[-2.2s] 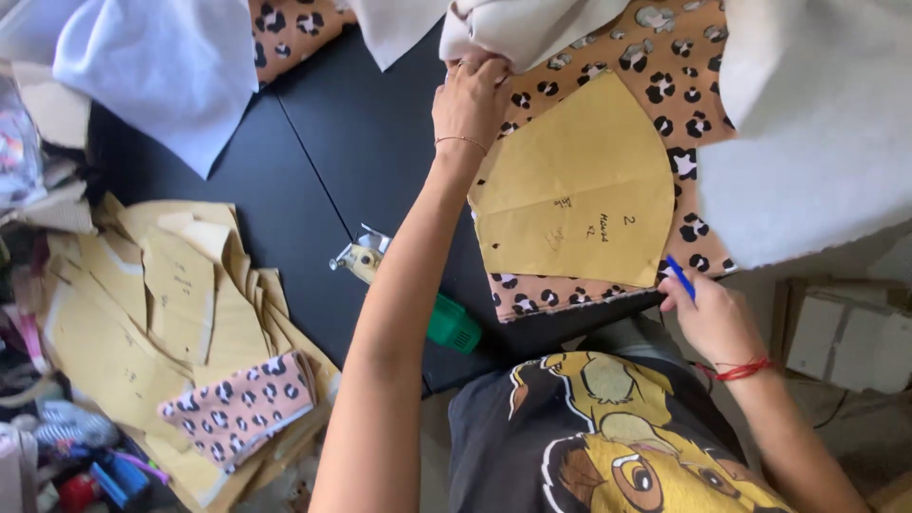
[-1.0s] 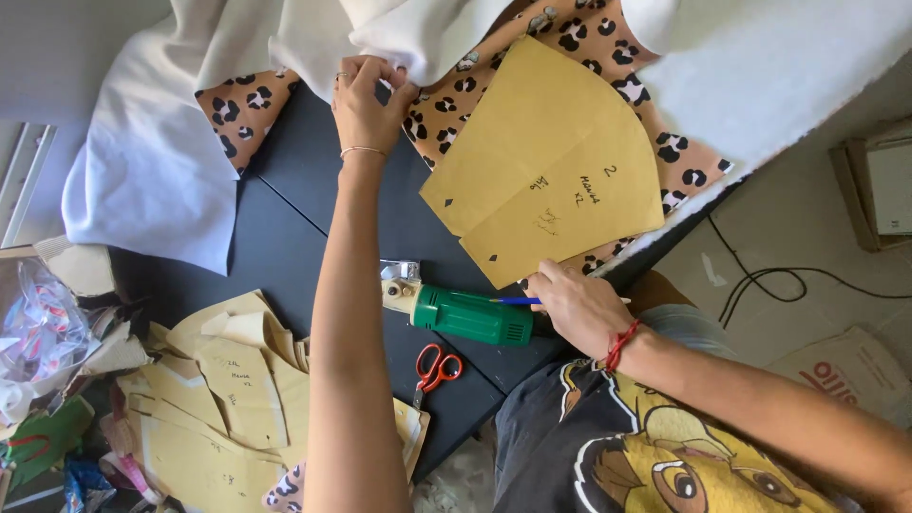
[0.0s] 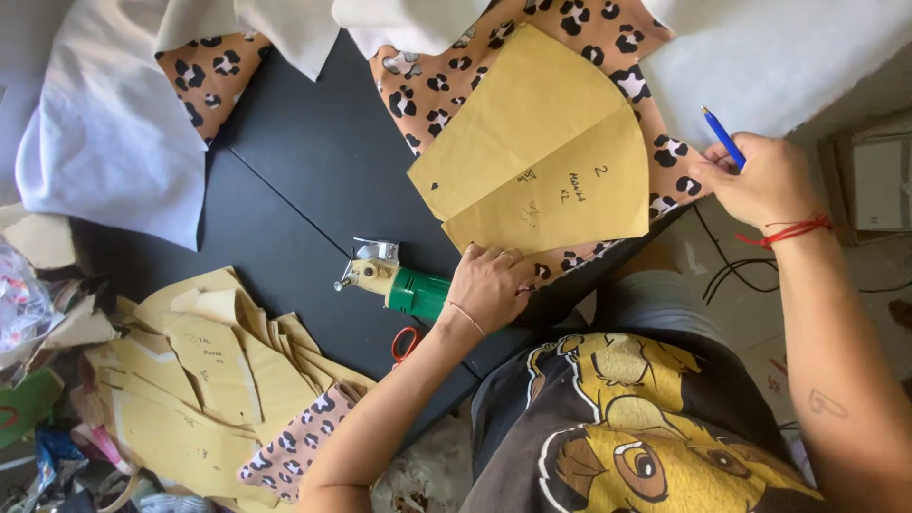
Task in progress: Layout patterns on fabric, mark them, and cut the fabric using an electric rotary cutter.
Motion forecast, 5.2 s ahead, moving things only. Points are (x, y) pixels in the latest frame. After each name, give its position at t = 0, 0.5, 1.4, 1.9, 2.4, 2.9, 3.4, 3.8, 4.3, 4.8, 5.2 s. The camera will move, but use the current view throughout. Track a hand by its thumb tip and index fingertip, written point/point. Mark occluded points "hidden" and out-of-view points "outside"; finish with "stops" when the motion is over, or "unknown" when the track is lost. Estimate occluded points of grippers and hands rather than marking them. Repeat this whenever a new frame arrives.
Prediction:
blue pen: (725, 140) (674, 111) (693, 92) (687, 96) (645, 154) (627, 153) (658, 57) (656, 31) (657, 16) (656, 19) (616, 14)
large leopard-print fabric with white backing: (620, 50) outside stops
left hand: (528, 286)/(525, 279) (458, 201)/(404, 175) (567, 187)/(504, 166) (569, 180)/(503, 165) (578, 170)/(508, 156) (513, 182)/(469, 165) (468, 196)/(452, 180) (458, 197)/(442, 182) (451, 193)/(444, 182) (578, 158)/(555, 134) (624, 142)/(566, 87)
right hand: (691, 167)/(705, 170) (639, 142)/(650, 120) (656, 128)/(661, 102) (649, 129)/(651, 107) (641, 199)/(618, 137) (651, 220)/(614, 138) (634, 105)/(637, 81) (629, 75)/(638, 60) (627, 67)/(645, 47) (625, 66)/(637, 51) (603, 7)/(601, 5)

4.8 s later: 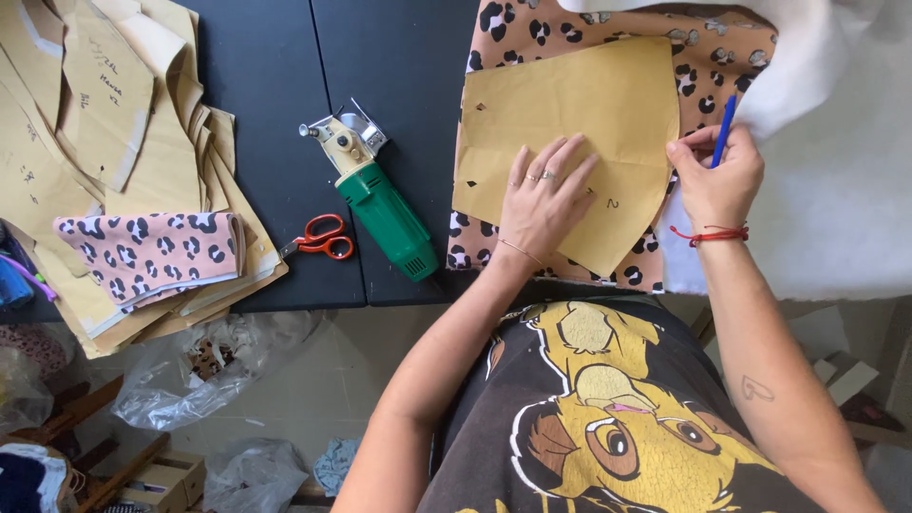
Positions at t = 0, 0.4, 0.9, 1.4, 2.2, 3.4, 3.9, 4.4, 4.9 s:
tan paper sleeve pattern: (573, 145) (576, 148) (580, 163) (567, 164) (579, 156) stops
blue pen: (722, 131) (710, 100) outside outside (673, 68) (551, 135) (568, 128) (570, 128) (652, 151)
large leopard-print fabric with white backing: (734, 71) (734, 71) (759, 36) (743, 13) (698, 25) (694, 42) (726, 22) (717, 32) (717, 32)
left hand: (583, 184)/(586, 150) (621, 201)/(623, 121) (657, 132)/(663, 68) (658, 146)/(662, 42) (578, 182)/(509, 88) (491, 2)/(479, 9) outside (466, 93)/(462, 68) (460, 161)/(442, 152)
right hand: (672, 145)/(690, 142) (707, 85)/(708, 82) outside outside (625, 26)/(605, 23) (528, 109)/(523, 85) (543, 105)/(540, 84) (547, 103)/(547, 75) (634, 123)/(651, 91)

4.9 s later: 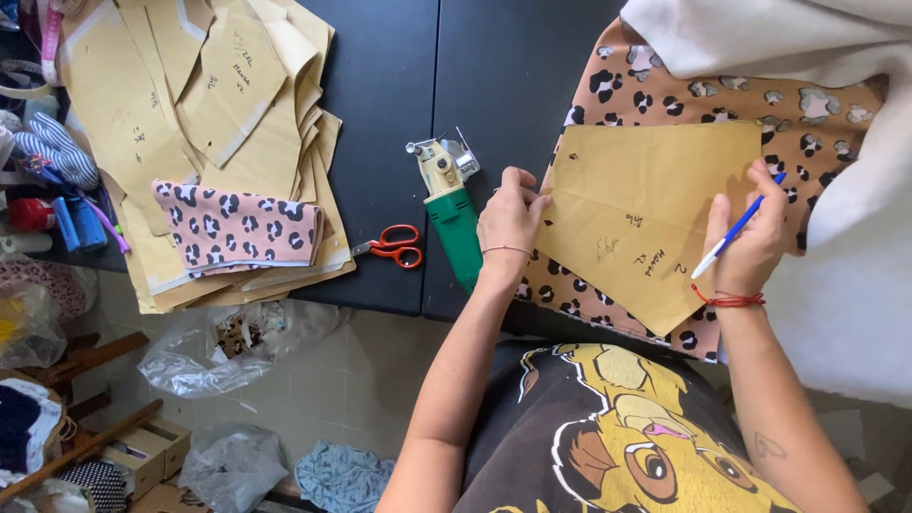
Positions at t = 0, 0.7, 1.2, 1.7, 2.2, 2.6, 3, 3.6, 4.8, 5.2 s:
blue pen: (737, 228) (747, 236) (648, 131) (777, 124) (840, 155) (786, 239) (756, 281) (708, 337) (609, 270) (766, 365)
left hand: (546, 200)/(530, 189) (590, 209)/(602, 198) (627, 231)/(610, 151) (622, 227)/(609, 152) (727, 210)/(748, 174) (708, 215)/(743, 177) (694, 269)/(729, 240) (650, 321)/(737, 248) (547, 250)/(560, 245) (544, 242)/(562, 250)
right hand: (722, 199)/(747, 175) (736, 192)/(751, 169) (603, 133)/(610, 120) (719, 128)/(723, 118) (805, 140)/(807, 133) (775, 214)/(776, 202) (754, 255)/(753, 245) (712, 315)/(715, 306) (569, 278)/(563, 272) (721, 352)/(706, 362)

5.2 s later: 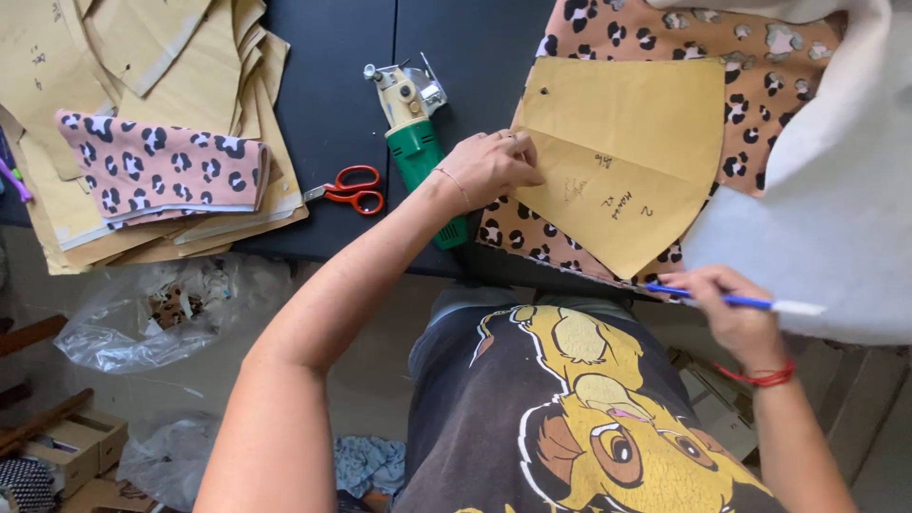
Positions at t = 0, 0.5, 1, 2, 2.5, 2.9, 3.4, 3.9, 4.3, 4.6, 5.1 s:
tan paper sleeve pattern: (624, 154) (665, 145) (870, 401) outside outside outside hidden hidden hidden hidden hidden
blue pen: (730, 299) (788, 233) (802, 214) stops
green electric rotary cutter: (416, 145) (416, 145) (416, 145) (416, 145) (416, 145) (416, 145) (416, 145) (416, 145) (423, 116) (448, 133) (639, 371)
left hand: (518, 175)/(538, 183) (563, 191)/(597, 181) (736, 264)/(752, 275) outside outside outside outside (432, 382)/(451, 365) (445, 388)/(463, 374) (477, 384)/(487, 380) (560, 268)/(568, 266)
right hand: (694, 279)/(680, 291) (765, 206)/(786, 206) (886, 394)/(886, 392) outside outside outside (657, 454)/(656, 439) (449, 262)/(475, 225) (423, 177)/(462, 123) (450, 192)/(482, 134) (595, 370)/(634, 349)

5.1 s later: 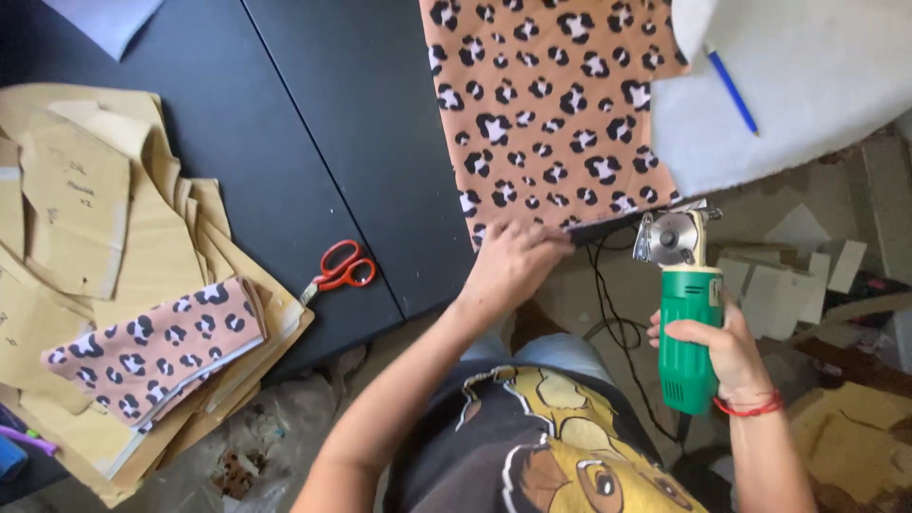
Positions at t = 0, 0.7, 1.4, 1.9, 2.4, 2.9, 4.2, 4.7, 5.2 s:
large leopard-print fabric with white backing: (663, 50) (645, 58) (634, 6) outside outside outside outside outside outside
green electric rotary cutter: (687, 306) (641, 273) (664, 189) (700, 99) (683, 4) outside outside (516, 56) (742, 201)
leopard-print sleeve-shaped fabric piece: hidden hidden hidden hidden hidden hidden (528, 108) (524, 128) (539, 97)
left hand: (560, 257)/(566, 251) (584, 205)/(594, 202) (584, 209)/(604, 199) (590, 200)/(610, 189) (579, 195)/(596, 180) (581, 199)/(591, 188) (454, 209)/(449, 205) (453, 214)/(449, 208) (527, 220)/(536, 206)
right hand: (648, 328)/(669, 287) (589, 272)/(631, 268) (637, 189)/(652, 187) (673, 110)/(684, 95) (656, 30)/(665, 1) outside (548, 2)/outside (544, 99)/(510, 50) (761, 235)/(736, 185)

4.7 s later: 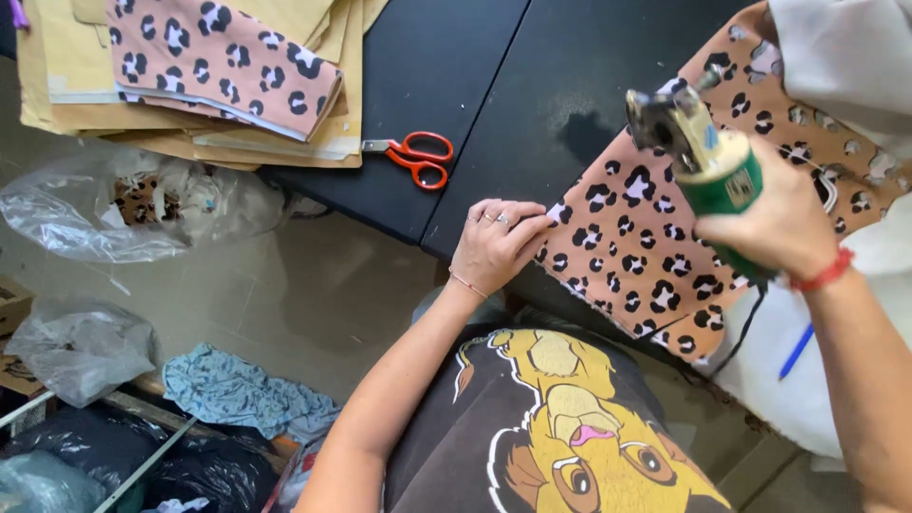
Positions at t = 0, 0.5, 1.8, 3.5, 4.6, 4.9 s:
green electric rotary cutter: (715, 178) (707, 423) (644, 295) hidden hidden hidden
red-handled scissors: (413, 155) (413, 155) (413, 155) (413, 155) (567, 342) (564, 364)
leopard-print sleeve-shaped fabric piece: (656, 228) (687, 219) (690, 205) hidden (680, 213) (634, 186)
small leopard-print fabric scrap: hidden hidden (556, 256) (159, 179) stops
left hand: (546, 230)/(548, 223) (585, 291)/(602, 289) (584, 299)/(590, 301) (186, 230)/(172, 210) (643, 128)/(633, 106) (562, 129)/(545, 122)
right hand: (694, 229)/(713, 167) (694, 456)/(713, 408) (628, 332)/(652, 290) (496, 186)/(495, 178) (538, 363)/(552, 358) (535, 392)/(565, 380)

